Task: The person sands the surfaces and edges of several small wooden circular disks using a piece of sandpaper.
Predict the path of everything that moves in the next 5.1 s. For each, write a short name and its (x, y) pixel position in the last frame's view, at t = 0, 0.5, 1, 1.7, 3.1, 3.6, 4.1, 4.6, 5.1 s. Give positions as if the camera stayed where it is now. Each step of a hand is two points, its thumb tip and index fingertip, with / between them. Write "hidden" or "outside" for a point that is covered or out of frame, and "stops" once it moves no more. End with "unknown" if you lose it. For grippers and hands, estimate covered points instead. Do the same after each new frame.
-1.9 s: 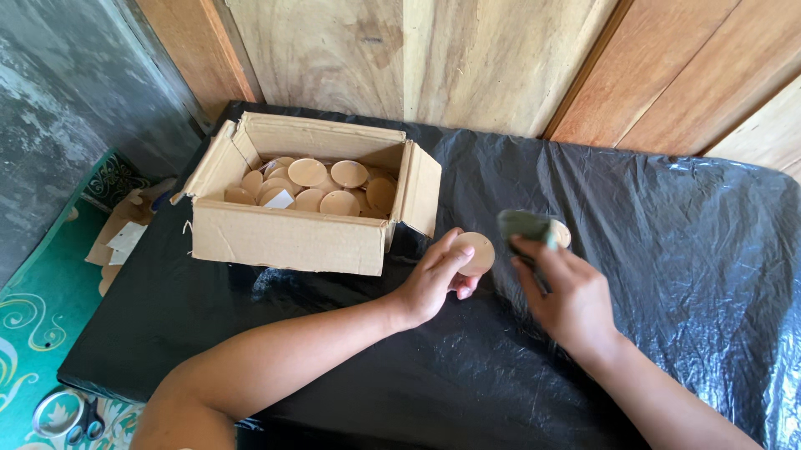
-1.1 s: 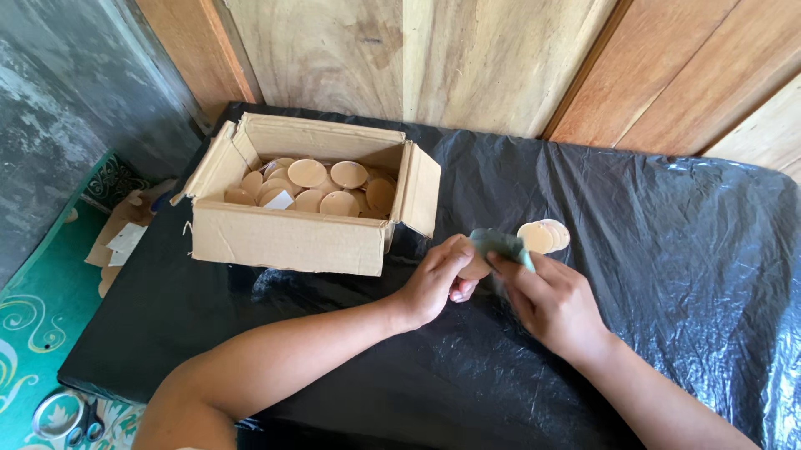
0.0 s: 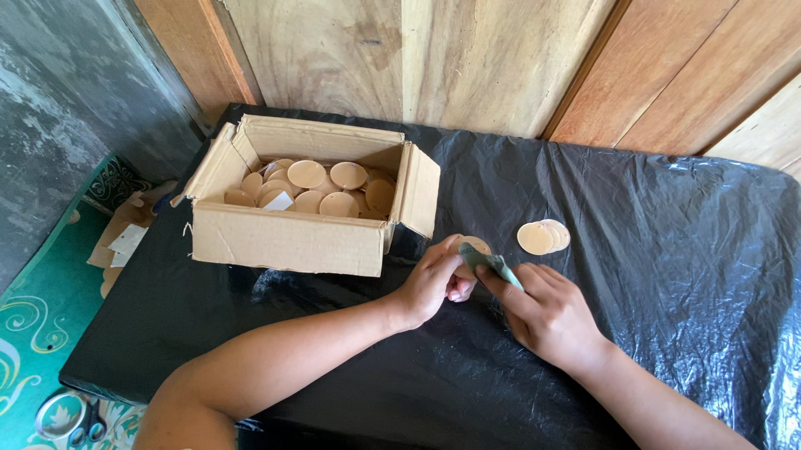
small round wooden disk: (471, 256) (472, 256) (473, 260) (471, 268) (476, 265) (469, 262) (467, 264) (466, 272) (469, 276)
folded gray-green sandpaper: (489, 262) (491, 260) (539, 226) (495, 266) (518, 240) (501, 239) (492, 245) (484, 270) (482, 286)
left hand: (474, 246)/(467, 284) (470, 243)/(470, 284) (471, 248)/(473, 272) (474, 256)/(481, 278) (488, 262)/(479, 290) (475, 255)/(473, 294) (462, 237)/(460, 298) (466, 243)/(483, 291) (472, 250)/(472, 300)
right hand: (505, 288)/(485, 285) (503, 289)/(491, 287) (532, 255)/(518, 248) (502, 293)/(487, 290) (507, 278)/(503, 259) (501, 279)/(486, 242) (507, 276)/(481, 248) (502, 292)/(500, 296) (501, 300)/(499, 303)

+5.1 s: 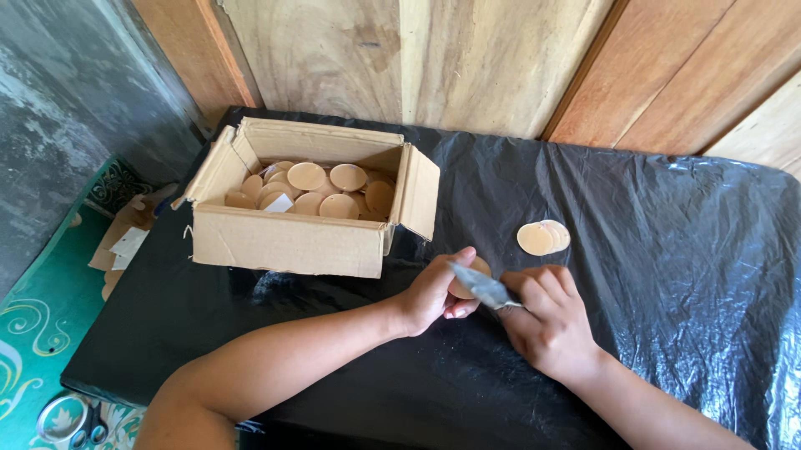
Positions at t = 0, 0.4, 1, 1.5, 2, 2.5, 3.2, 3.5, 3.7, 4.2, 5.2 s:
small round wooden disk: (469, 276) (468, 274) (468, 273) (469, 272) (463, 268) (465, 266) (466, 267) (468, 269) (465, 272) (466, 269) (460, 254)
folded gray-green sandpaper: (482, 286) (491, 270) (493, 267) (475, 291) (490, 272) (474, 292) (476, 293) (476, 293) (485, 279) (500, 254) (489, 266)
left hand: (472, 251)/(473, 301) (472, 249)/(469, 298) (470, 244)/(463, 304) (466, 247)/(459, 295) (461, 246)/(462, 276) (457, 243)/(455, 287) (460, 244)/(452, 297) (461, 249)/(470, 293) (463, 243)/(471, 295) (463, 239)/(460, 302) (449, 242)/(472, 260)
right hand: (501, 300)/(499, 303) (511, 290)/(499, 285) (512, 288)/(521, 302) (494, 305)/(505, 317) (505, 289)/(506, 293) (487, 313)/(485, 308) (486, 307)/(502, 319) (495, 307)/(501, 324) (504, 298)/(509, 314) (519, 275)/(524, 289) (506, 293)/(479, 269)

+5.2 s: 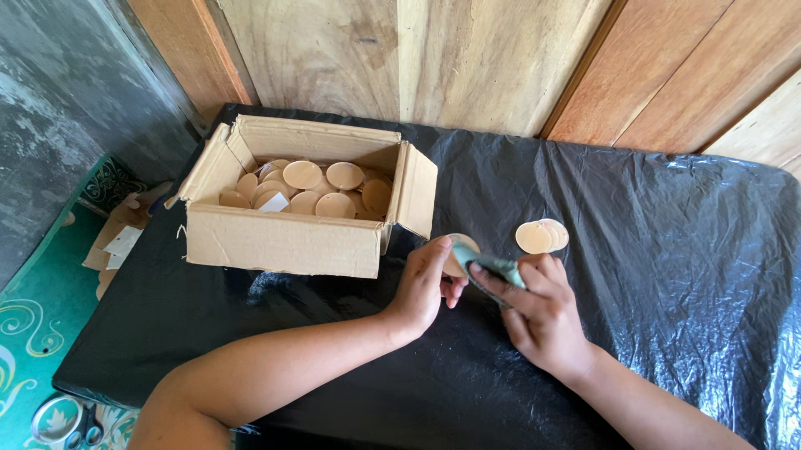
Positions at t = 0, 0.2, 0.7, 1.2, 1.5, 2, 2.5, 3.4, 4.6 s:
small round wooden disk: (459, 254) (465, 264) (469, 269) (470, 269) (472, 271) (466, 272) (468, 266) (472, 275) (467, 279)
folded gray-green sandpaper: (488, 266) (495, 253) (486, 288) (480, 299) (479, 300) (496, 270) (484, 294) (493, 299) (491, 299)
left hand: (448, 242)/(471, 260) (457, 245)/(469, 269) (457, 251)/(469, 281) (459, 254)/(472, 284) (461, 255)/(468, 288) (461, 247)/(468, 291) (456, 249)/(478, 274) (467, 252)/(471, 296) (468, 257)/(469, 292)
right hand: (505, 294)/(478, 269) (516, 275)/(487, 256) (501, 303)/(514, 316) (499, 309)/(502, 329) (498, 312)/(505, 329) (511, 287)/(510, 296) (501, 305)/(522, 326) (513, 312)/(516, 327) (506, 312)/(529, 327)

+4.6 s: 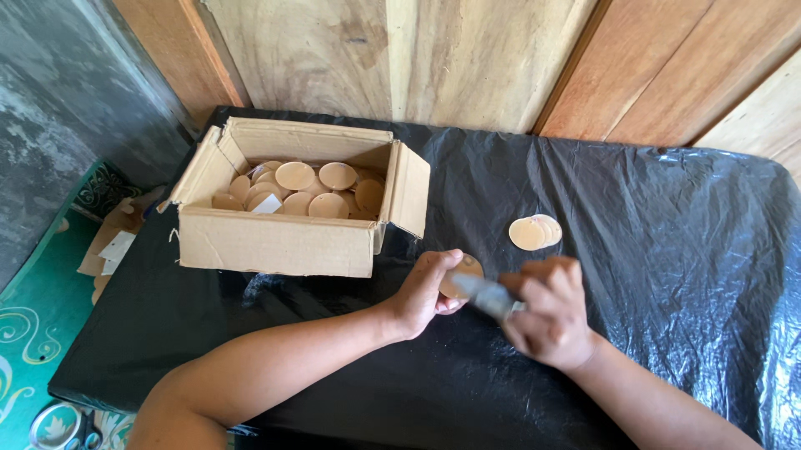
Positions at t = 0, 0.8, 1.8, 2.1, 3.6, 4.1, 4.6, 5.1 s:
small round wooden disk: (462, 275) (463, 274) (458, 272) (464, 257) (462, 255) (464, 258) (461, 254) (458, 261)
folded gray-green sandpaper: (486, 294) (473, 308) (503, 255) (483, 276) (484, 275) (470, 293) (485, 273) (492, 255)
left hand: (462, 253)/(464, 288) (462, 255)/(457, 287) (461, 250)/(458, 285) (459, 258)/(474, 269) (451, 241)/(460, 258) (450, 242)/(468, 243) (449, 240)/(462, 255) (456, 248)/(454, 268)
right hand: (500, 307)/(523, 321) (491, 319)/(497, 333) (526, 277)/(497, 266) (499, 288)/(473, 279) (497, 293)/(501, 302) (486, 307)/(493, 323) (497, 286)/(491, 291) (503, 282)/(483, 259)

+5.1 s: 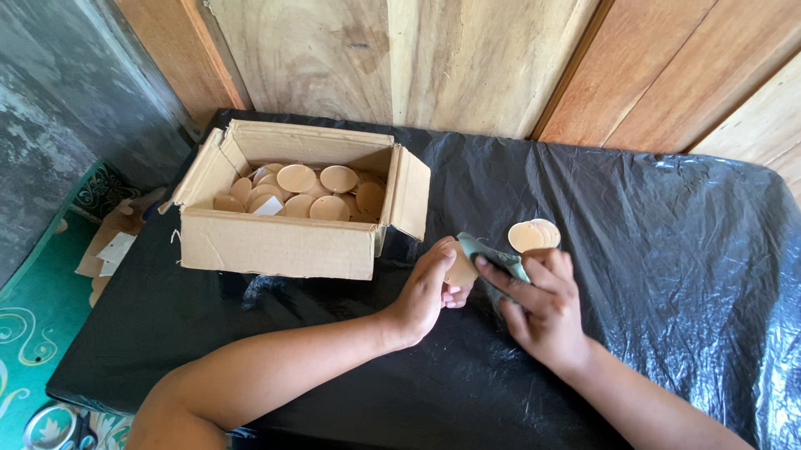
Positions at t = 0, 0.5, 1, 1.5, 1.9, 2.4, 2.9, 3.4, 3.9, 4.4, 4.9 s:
folded gray-green sandpaper: (492, 259) (479, 288) (486, 279) (487, 272) (473, 294) (490, 269) (516, 244) (475, 296) (498, 262) (492, 278) (499, 265)
left hand: (456, 252)/(454, 271) (457, 253)/(457, 272) (454, 249)/(461, 269) (455, 254)/(474, 271) (458, 255)/(457, 275) (460, 255)/(482, 275) (459, 252)/(467, 272) (455, 254)/(466, 276) (461, 251)/(469, 273) (467, 258)/(475, 280) (465, 257)/(478, 280)
right hand: (502, 285)/(483, 263) (484, 307)/(480, 300) (496, 297)/(501, 309) (499, 287)/(486, 278) (482, 309)/(500, 323) (506, 286)/(499, 293) (527, 278)/(495, 256) (489, 313)/(469, 310) (515, 290)/(491, 278) (502, 298)/(486, 291) (514, 290)/(489, 277)

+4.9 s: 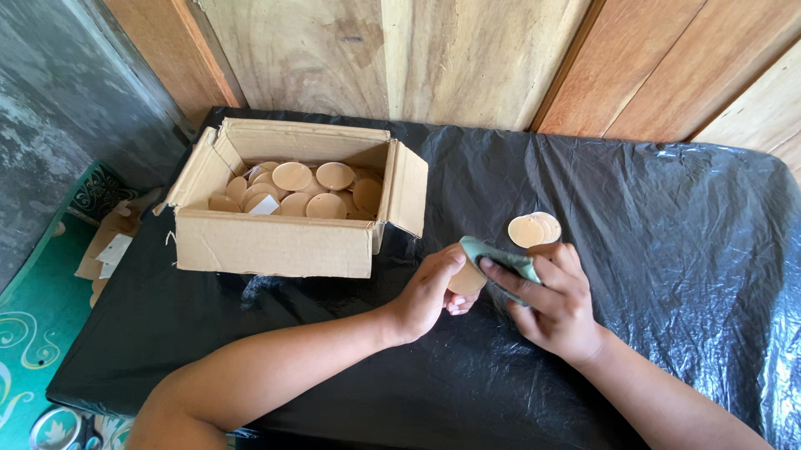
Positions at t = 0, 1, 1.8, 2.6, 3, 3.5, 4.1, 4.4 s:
folded gray-green sandpaper: (498, 260) (491, 286) (498, 270) (477, 299) (477, 306) (484, 285) (485, 283) (487, 276)
left hand: (463, 252)/(476, 275) (462, 259)/(478, 279) (467, 244)/(476, 279) (470, 247)/(460, 267) (469, 250)/(458, 272) (467, 243)/(459, 262) stops
right hand: (514, 284)/(488, 272) (498, 305)/(498, 305) (502, 288)/(488, 280) (487, 313)/(498, 323) (484, 325)/(493, 312) (491, 299)/(502, 307) (491, 302)/(498, 304) (493, 285)/(502, 295)

